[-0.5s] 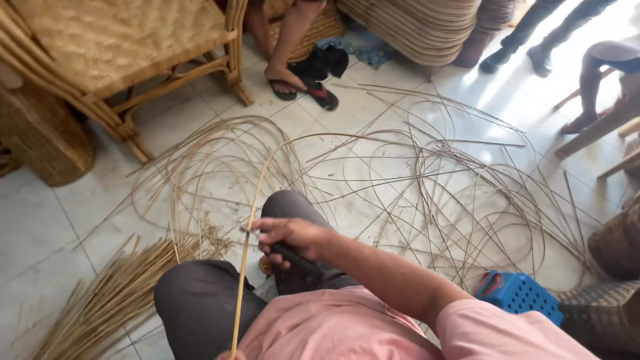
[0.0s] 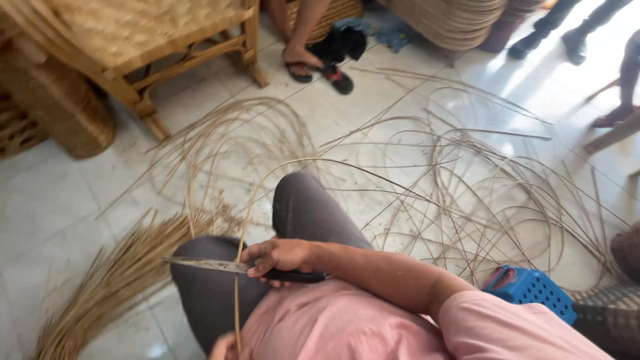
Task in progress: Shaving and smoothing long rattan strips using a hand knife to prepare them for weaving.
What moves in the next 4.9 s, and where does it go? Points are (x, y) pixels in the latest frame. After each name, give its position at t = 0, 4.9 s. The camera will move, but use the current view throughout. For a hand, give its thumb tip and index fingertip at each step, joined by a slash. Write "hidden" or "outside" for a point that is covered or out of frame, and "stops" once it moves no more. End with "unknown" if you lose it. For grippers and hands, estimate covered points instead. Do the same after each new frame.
black-handled knife: (250, 270) (345, 207)
right hand: (252, 272)/(241, 266) (349, 175)/(327, 188)

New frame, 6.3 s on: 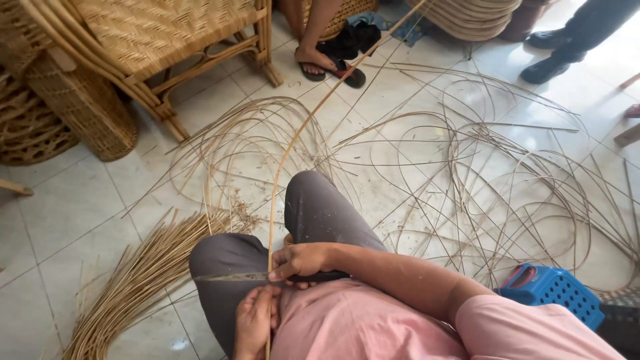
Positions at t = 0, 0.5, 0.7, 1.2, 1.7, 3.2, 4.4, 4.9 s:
black-handled knife: (272, 276) (284, 260) (286, 271) (290, 243) (268, 282) (266, 299) (252, 277) (258, 245)
long rattan strip: (277, 180) (263, 221) (255, 225) (263, 214) (257, 185) (241, 166) (232, 222) (260, 216)
left hand: (267, 289)/(279, 294) (273, 295)/(280, 287) (267, 286)/(279, 297) (272, 292)/(283, 285) (267, 304)/(276, 315) (255, 295)/(274, 321) (253, 290)/(266, 300) (251, 288)/(259, 281)
right hand: (275, 280)/(280, 280) (269, 256)/(272, 261) (271, 266)/(270, 267) (275, 245)/(271, 244) (278, 294)/(264, 287) (280, 305)/(271, 298) (259, 286)/(242, 276) (259, 244)/(262, 252)

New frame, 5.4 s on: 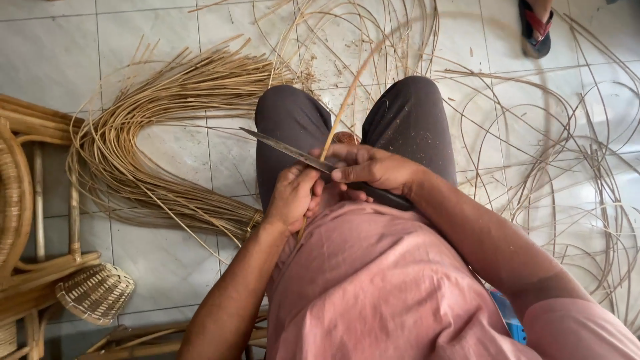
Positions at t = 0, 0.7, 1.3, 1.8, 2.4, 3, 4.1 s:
black-handled knife: (330, 169) (328, 169) (326, 166) (324, 180) (321, 190) (355, 157) (356, 172)
long rattan strip: (343, 105) (343, 105) (347, 108) (361, 87) (360, 94) (357, 94) (354, 93)
left hand: (317, 163)/(323, 184) (320, 170)/(324, 179) (316, 161)/(318, 185) (307, 185)/(310, 199) (306, 196)/(311, 204) (278, 231)/(289, 236) (282, 220)/(291, 227)
right hand: (336, 166)/(316, 152) (333, 171)/(315, 149) (332, 175)/(318, 152) (331, 190)/(317, 168) (329, 202)/(321, 180) (354, 169)/(350, 165) (349, 182)/(347, 178)

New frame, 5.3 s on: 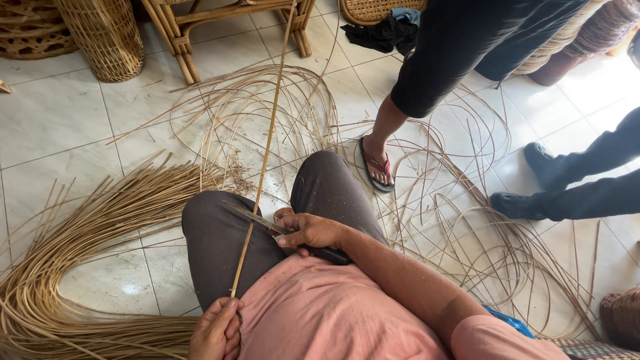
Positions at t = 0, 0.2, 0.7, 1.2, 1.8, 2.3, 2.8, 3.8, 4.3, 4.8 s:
black-handled knife: (284, 233) (284, 233) (285, 233) (285, 234) (266, 233) (271, 237) (276, 233) (308, 217) (297, 234) (272, 229)
long rattan strip: (264, 165) (264, 165) (265, 165) (265, 164) (229, 180) (258, 178) (274, 177) (288, 163) (250, 179) (268, 169)
left hand: (229, 303)/(243, 306) (230, 303)/(243, 306) (231, 303)/(243, 307) (230, 303)/(242, 307) (227, 263)/(238, 265) (251, 234)/(258, 220) (259, 238)/(270, 257) (259, 269)/(267, 251) (244, 265)/(250, 245) (257, 259)/(264, 248)
right hand: (281, 244)/(278, 241) (281, 245)/(277, 241) (282, 245)/(279, 241) (281, 244)/(279, 241) (277, 236)/(262, 236) (281, 241)/(260, 215) (282, 244)/(269, 213) (299, 205)/(289, 186) (290, 228)/(271, 205) (281, 216)/(265, 207)

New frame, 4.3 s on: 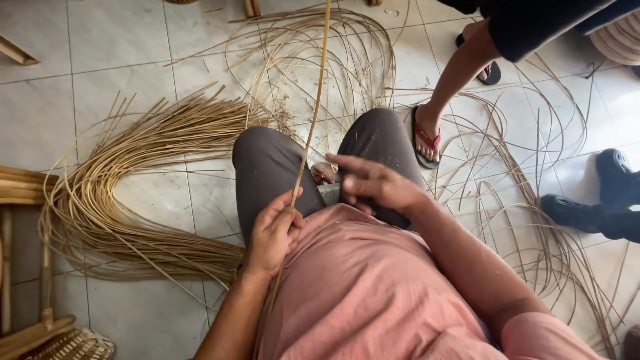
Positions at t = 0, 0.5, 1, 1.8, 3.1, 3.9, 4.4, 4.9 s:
black-handled knife: (352, 192) (326, 181) (362, 176) (336, 199) (357, 160) (329, 186) (358, 159) (370, 131)
long rattan strip: (313, 125) (335, 117) (344, 111) (342, 112) (335, 112) (332, 128) (334, 134) (348, 137)
left hand: (292, 210)/(300, 192) (305, 208)/(314, 198) (309, 213)/(319, 208) (306, 222)/(314, 212) (304, 215)/(316, 207) (301, 213)/(311, 204) (298, 220)/(310, 212) (298, 232)/(307, 228)
right hand: (347, 184)/(330, 157) (339, 170)/(322, 158) (347, 165)/(332, 151) (333, 185)/(321, 184) (346, 141)/(333, 131) (334, 171)/(322, 162) (353, 147)/(340, 140) (366, 95)/(354, 114)

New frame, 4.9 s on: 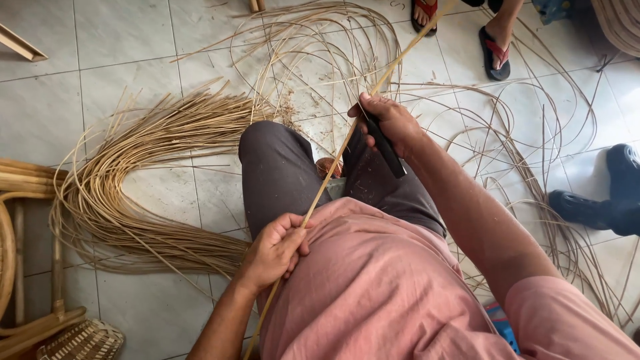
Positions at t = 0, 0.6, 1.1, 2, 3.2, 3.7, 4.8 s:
black-handled knife: (372, 128) (353, 151) (369, 177) stops
long rattan strip: (350, 135) (343, 122) (341, 113) (337, 92) (328, 86) stops
left hand: (302, 230)/(311, 226) (317, 190)/(325, 199) (322, 195)/(327, 201) (304, 202)/(311, 209) stops
right hand: (367, 93)/(356, 111) (342, 126)/(330, 134) (358, 170)/(337, 156) (366, 165)/(350, 154) stops

